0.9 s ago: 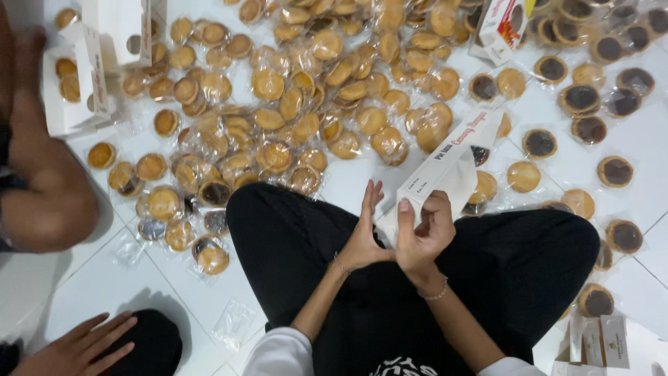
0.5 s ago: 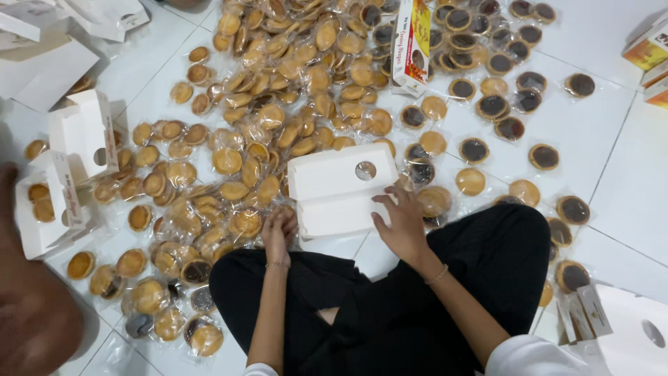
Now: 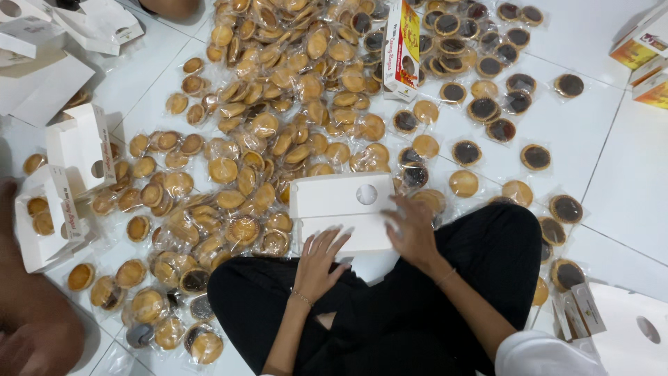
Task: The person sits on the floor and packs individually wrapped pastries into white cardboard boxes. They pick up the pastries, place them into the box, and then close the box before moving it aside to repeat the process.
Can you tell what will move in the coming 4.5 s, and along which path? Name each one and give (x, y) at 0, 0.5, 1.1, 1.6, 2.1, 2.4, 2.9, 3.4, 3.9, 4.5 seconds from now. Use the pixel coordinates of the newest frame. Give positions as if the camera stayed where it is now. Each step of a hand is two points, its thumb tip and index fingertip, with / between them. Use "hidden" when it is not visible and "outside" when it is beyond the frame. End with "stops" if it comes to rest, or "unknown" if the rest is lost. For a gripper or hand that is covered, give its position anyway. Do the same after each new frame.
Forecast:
white cardboard box with round window: (344, 213) (335, 195) (340, 191) (340, 191) (345, 193) (330, 199) (347, 199) (341, 203) stops
wrapped chocolate pastry: (467, 153) (467, 153) (467, 153) (467, 153) (454, 154) (355, 220) (368, 214) (380, 210) stops
wrapped golden pastry: hidden hidden hidden hidden hidden hidden hidden hidden (288, 157) (293, 235)
wrapped chocolate pastry: hidden hidden (447, 191) (507, 172) hidden hidden hidden hidden hidden hidden
left hand: (351, 270)/(351, 238) (355, 247)/(349, 228) (431, 197)/(406, 172) (435, 221)/(438, 189) (387, 236)/(381, 209) (343, 263)/(339, 234) (347, 265)/(347, 239) (225, 282)/(208, 276) (240, 236)/(223, 227) (281, 247)/(284, 229)
right hand: (387, 229)/(383, 219) (402, 204)/(413, 175) (461, 182)/(443, 173) (525, 166)/(519, 162) (451, 158)/(454, 147) (348, 222)/(358, 203) (367, 226)/(367, 218) (253, 258)/(228, 236) (291, 179)/(283, 137) (298, 246)/(302, 228)

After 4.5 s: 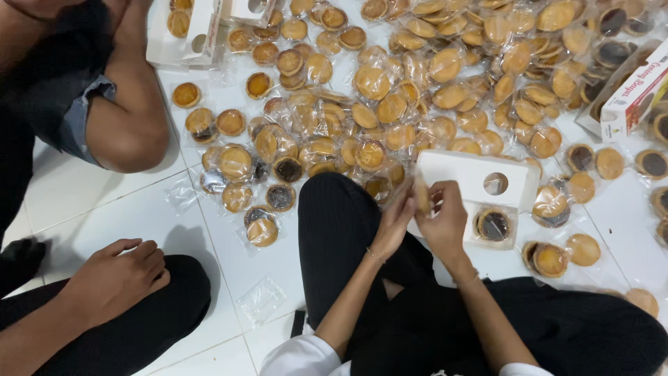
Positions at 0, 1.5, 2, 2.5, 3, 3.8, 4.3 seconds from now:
wrapped golden pastry: (421, 196) (462, 255) (416, 214) (434, 216) stops
wrapped chocolate pastry: outside outside outside outside outside outside (613, 243)
left hand: (415, 203)/(416, 186) (424, 244)/(427, 229) (421, 211)/(407, 204) (376, 162)/(359, 149) (381, 177)/(353, 156) (372, 172)/(356, 159) (351, 157)/(351, 143)
right hand: (414, 209)/(433, 196) (471, 250)/(476, 246) (428, 210)/(438, 203) (402, 228)/(412, 205) outside (659, 325)/outside (609, 260)/(617, 238)

